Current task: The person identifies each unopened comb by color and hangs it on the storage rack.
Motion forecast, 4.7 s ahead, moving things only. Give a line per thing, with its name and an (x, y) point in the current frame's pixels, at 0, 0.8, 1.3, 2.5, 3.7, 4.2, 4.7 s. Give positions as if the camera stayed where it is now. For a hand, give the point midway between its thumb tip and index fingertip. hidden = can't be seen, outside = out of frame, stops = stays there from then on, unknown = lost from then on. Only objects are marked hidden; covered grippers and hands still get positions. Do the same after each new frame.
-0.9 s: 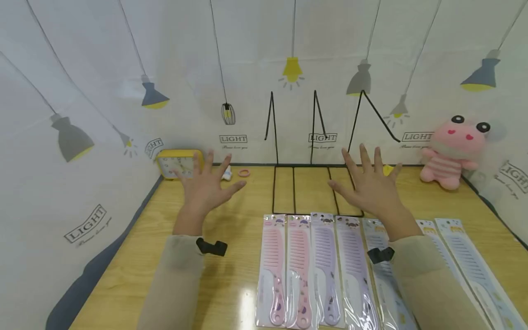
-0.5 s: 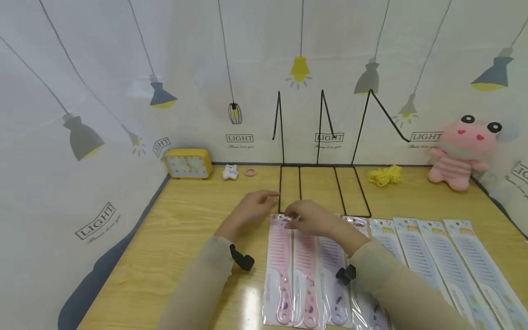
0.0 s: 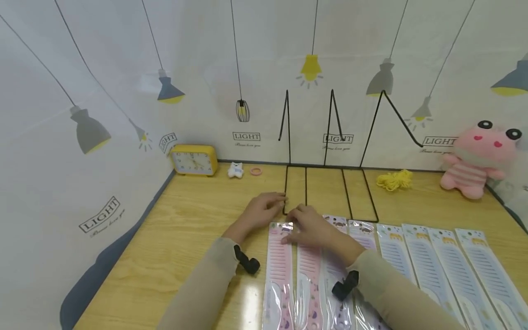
pink comb in clear packaging: (280, 278) (296, 273) (294, 202) (293, 158) (283, 136) stops
right hand: (284, 227) (290, 214) (301, 162) (289, 120) (302, 162) (307, 194) (308, 205)

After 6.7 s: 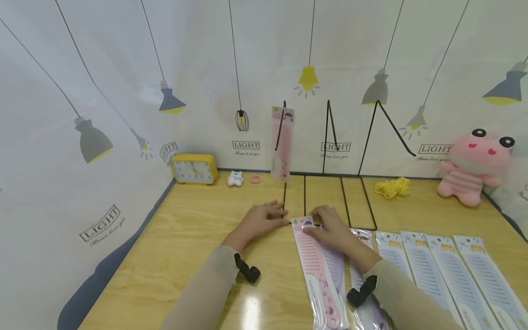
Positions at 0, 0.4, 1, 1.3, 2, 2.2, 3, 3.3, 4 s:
pink comb in clear packaging: (317, 270) (317, 271) (319, 258) (320, 257) (316, 254) (305, 239) (289, 201) (287, 199) (284, 197)
right hand: (305, 220) (306, 221) (312, 205) (313, 206) (312, 199) (304, 188) (287, 158) stops

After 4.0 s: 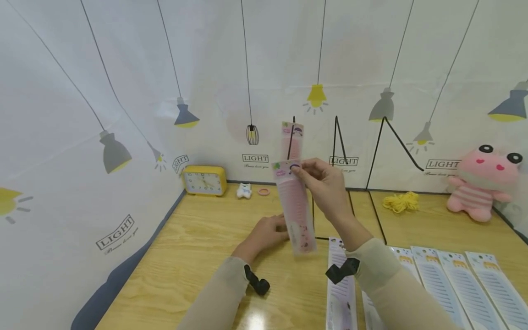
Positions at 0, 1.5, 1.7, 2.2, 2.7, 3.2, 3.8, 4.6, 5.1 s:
pink comb in clear packaging: (295, 207) (295, 194) (294, 186) (290, 166) (291, 161) stops
right hand: (294, 169) (294, 160) (295, 152) (296, 139) (304, 147) (314, 176) (340, 222) (340, 239) (339, 242)

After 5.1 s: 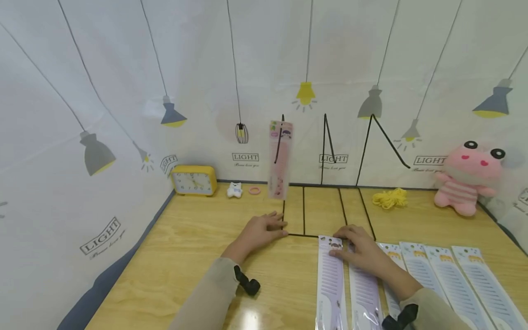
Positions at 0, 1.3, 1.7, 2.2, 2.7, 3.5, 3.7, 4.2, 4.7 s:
purple comb in clear packaging: (331, 291) (327, 280) (335, 278) (337, 273) (339, 267) (330, 212) (328, 207) (327, 203) (327, 188)
right hand: (329, 240) (335, 230) (340, 226) (344, 222) (348, 213) (341, 176) (340, 173) (339, 169) (334, 155)

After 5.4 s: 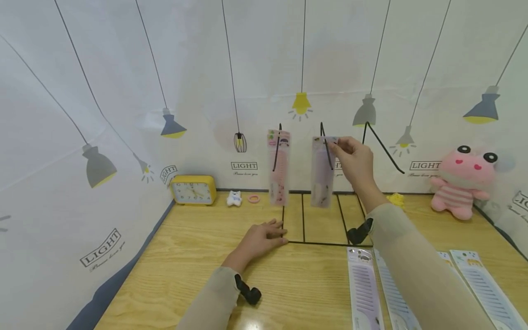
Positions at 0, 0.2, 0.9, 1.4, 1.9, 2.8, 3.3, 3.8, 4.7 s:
right hand: (327, 144) (327, 142) (328, 143) (339, 165) (348, 195) (359, 234) (361, 242) (359, 245) (356, 250)

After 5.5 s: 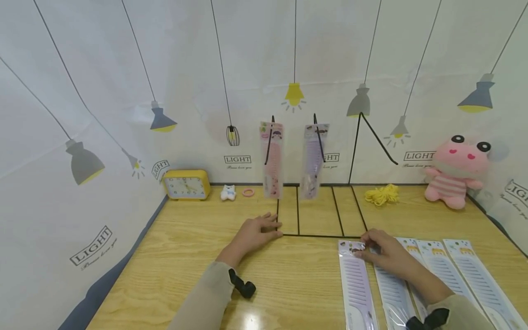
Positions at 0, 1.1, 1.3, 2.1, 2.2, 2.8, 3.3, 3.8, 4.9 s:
purple comb in clear packaging: (357, 294) (365, 275) (365, 271) (334, 220) (333, 218) (322, 205) (321, 199) (317, 183) (312, 165)
right hand: (353, 244) (365, 220) (366, 213) (344, 178) (341, 176) (332, 167) (329, 163) (326, 151) (323, 135)

